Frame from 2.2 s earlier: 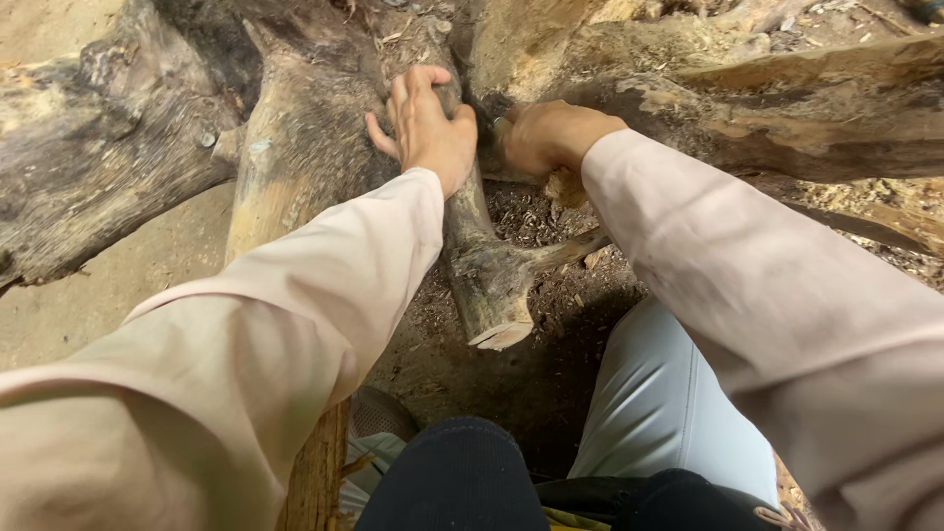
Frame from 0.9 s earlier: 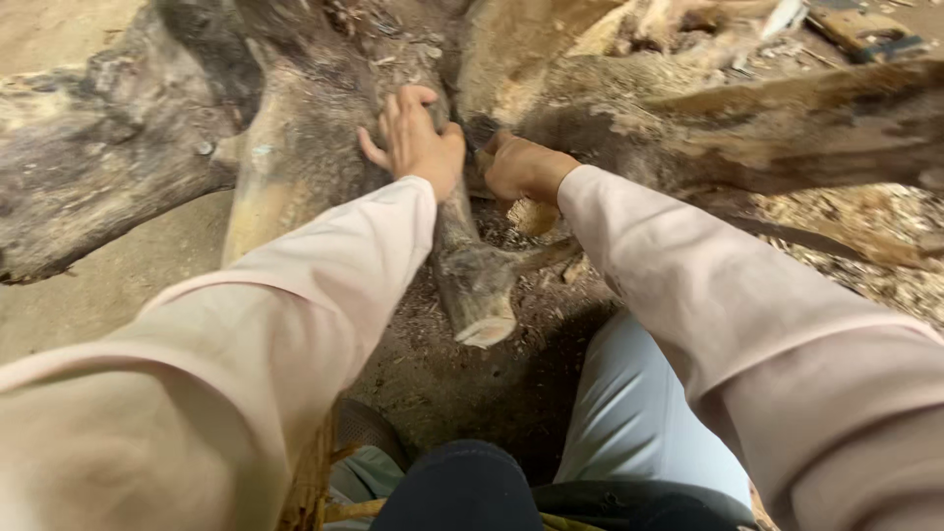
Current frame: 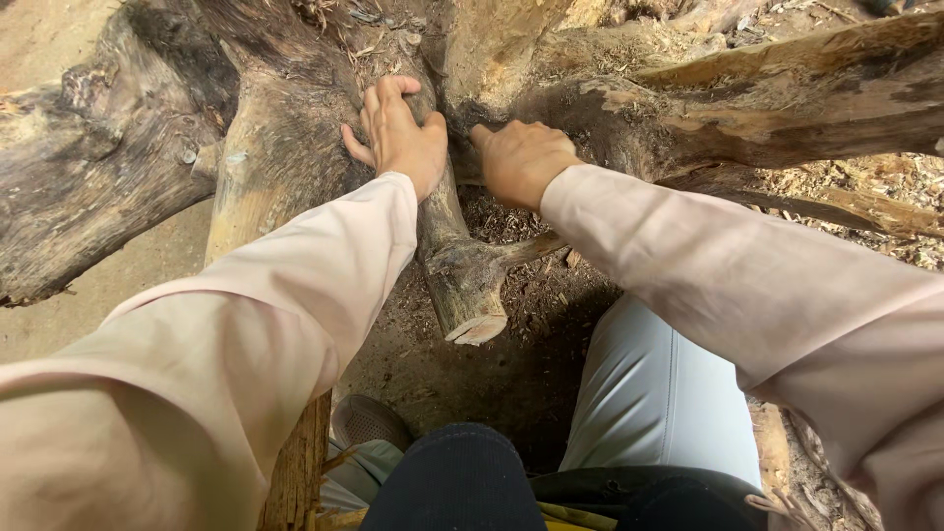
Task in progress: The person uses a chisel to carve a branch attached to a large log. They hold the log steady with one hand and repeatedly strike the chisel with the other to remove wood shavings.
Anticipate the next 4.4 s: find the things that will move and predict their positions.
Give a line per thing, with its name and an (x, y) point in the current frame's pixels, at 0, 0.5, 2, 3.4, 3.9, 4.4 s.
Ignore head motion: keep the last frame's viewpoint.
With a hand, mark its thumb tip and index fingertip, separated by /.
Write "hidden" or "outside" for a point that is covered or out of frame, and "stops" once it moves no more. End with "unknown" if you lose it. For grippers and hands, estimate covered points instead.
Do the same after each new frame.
wooden-handled chisel: (494, 159) (518, 159) (502, 171) (510, 168) (504, 165) (522, 147)
right hand: (501, 154)/(492, 138) (470, 151)/(484, 151) (483, 183)/(480, 139) (492, 143)/(486, 166) (494, 143)/(492, 166) (511, 127)/(510, 145)

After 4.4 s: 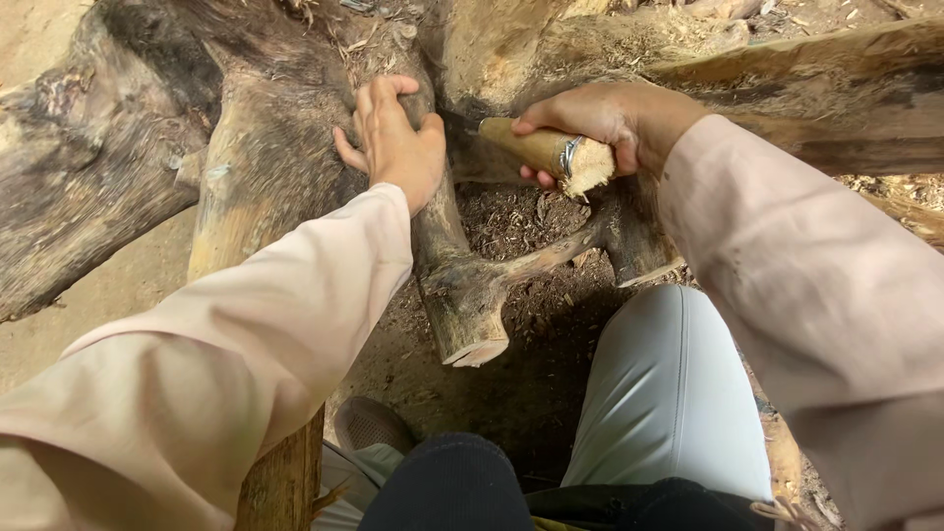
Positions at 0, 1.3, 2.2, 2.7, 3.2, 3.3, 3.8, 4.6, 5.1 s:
wooden-handled chisel: (528, 143) (495, 105) (528, 165) (523, 185) (475, 117) (489, 140) (489, 130) (501, 132) (488, 137)
right hand: (517, 123)/(515, 140) (486, 86)/(489, 100) (519, 142)/(524, 154) (519, 162)/(512, 151) (469, 115)/(466, 133) (478, 139)/(470, 148) (466, 120)/(466, 141) (495, 118)/(478, 89) (464, 148)/(469, 158)

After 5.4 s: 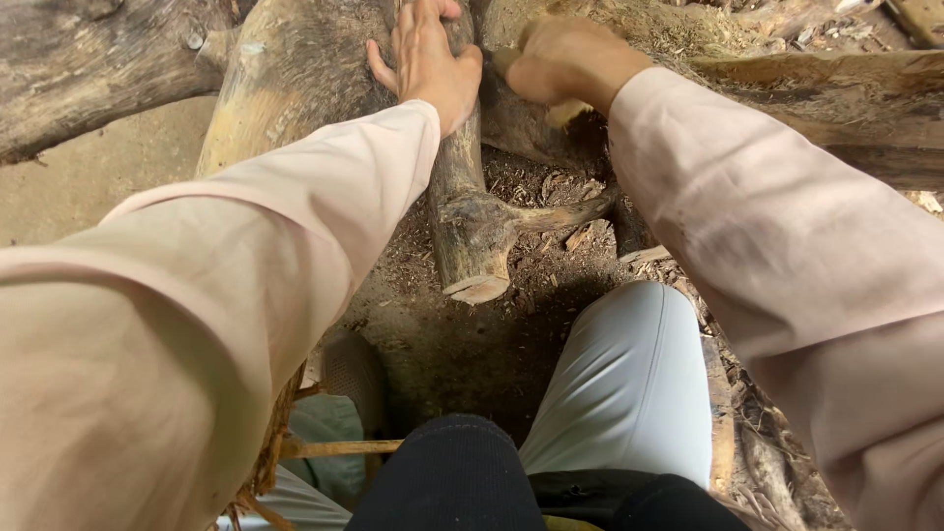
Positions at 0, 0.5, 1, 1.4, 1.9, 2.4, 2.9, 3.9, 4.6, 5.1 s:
wooden-handled chisel: (528, 78) (529, 77) (517, 118) (542, 118) (520, 98) (525, 104) (529, 110) (528, 122) (536, 148) (538, 148)
right hand: (506, 61)/(542, 84) (508, 79)/(529, 83) (485, 106)/(517, 116) (537, 133)/(554, 118) (497, 98)/(539, 84) (501, 102)/(531, 88) (500, 108)/(543, 97) (522, 134)/(536, 96) (537, 163)/(545, 125) (518, 159)/(541, 117)

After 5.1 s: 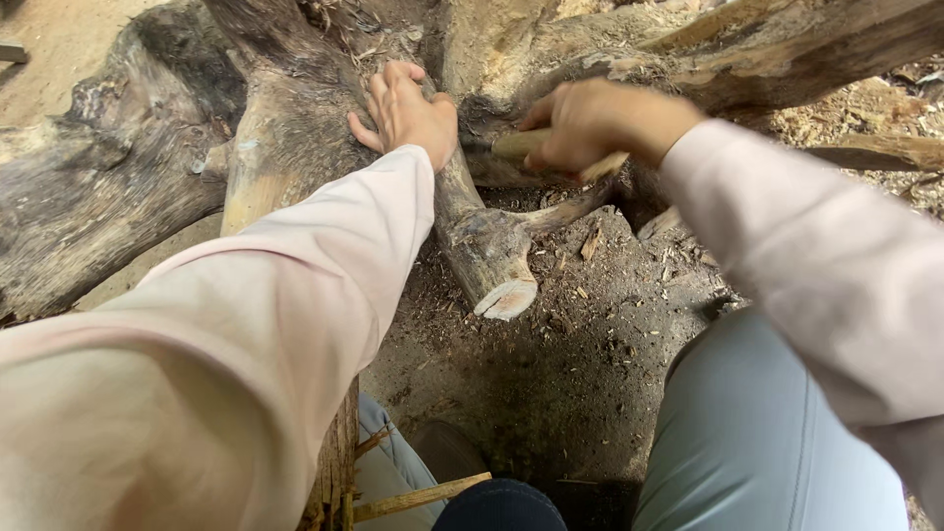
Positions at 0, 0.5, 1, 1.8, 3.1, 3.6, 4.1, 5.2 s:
wooden-handled chisel: (528, 148) (513, 154) (512, 141) (519, 140) (504, 171) (496, 154) (498, 136) (479, 106)
right hand: (513, 161)/(522, 121) (516, 155)/(525, 138) (504, 140)/(508, 132) (508, 132)/(525, 157) (498, 172)/(510, 148) (506, 161)/(507, 147) (490, 135)/(517, 129) (490, 129)/(492, 107)

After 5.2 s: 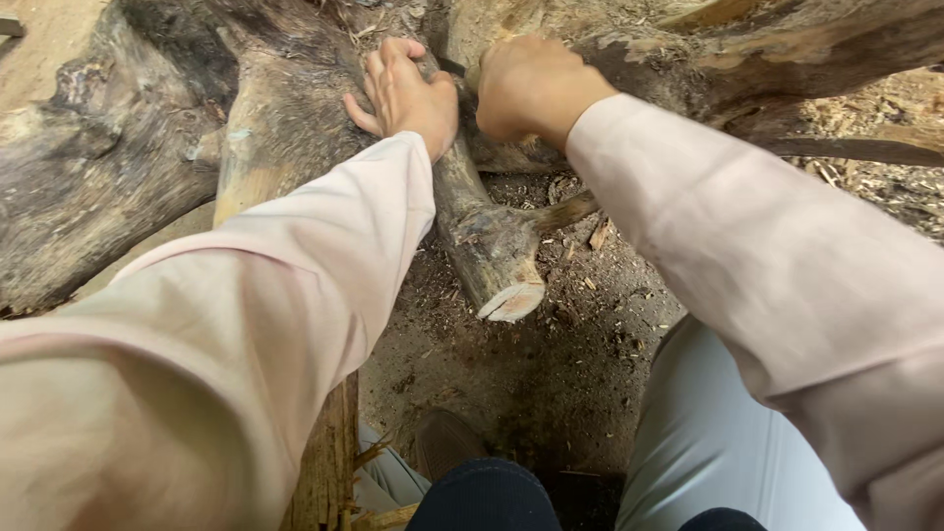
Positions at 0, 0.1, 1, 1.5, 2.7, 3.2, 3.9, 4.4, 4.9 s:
wooden-handled chisel: (487, 86) (480, 101) (489, 72) (506, 71) (504, 90) (491, 117) (494, 111) (479, 109) (470, 96)
right hand: (499, 111)/(501, 87) (490, 116)/(491, 87) (510, 104)/(494, 86) (499, 95)/(484, 50) (515, 103)/(505, 64) (476, 115)/(493, 95) (480, 116)/(479, 84) (475, 116)/(487, 96) (474, 102)/(479, 75)

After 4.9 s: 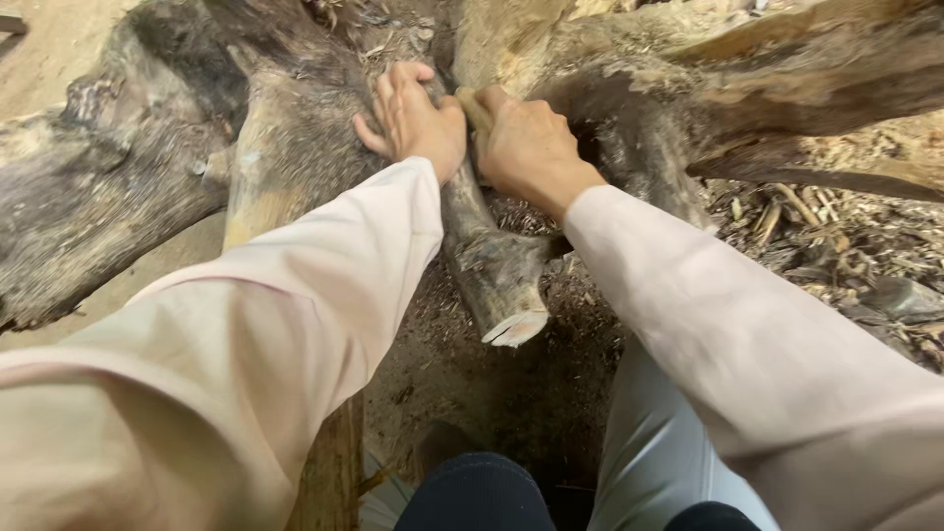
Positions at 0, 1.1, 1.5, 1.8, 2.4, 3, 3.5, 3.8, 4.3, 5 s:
wooden-handled chisel: (476, 114) (479, 121) (486, 92) (497, 116) (520, 92) (533, 98) (522, 100) (503, 88) (507, 96) (537, 113)
right hand: (481, 120)/(485, 94) (472, 107)/(494, 115) (490, 105)/(508, 104) (487, 118)/(515, 116) (527, 95)/(523, 84) (510, 81)/(545, 100) (503, 105)/(537, 121) (476, 92)/(510, 79) (477, 102)/(514, 93) (514, 106)/(536, 94)

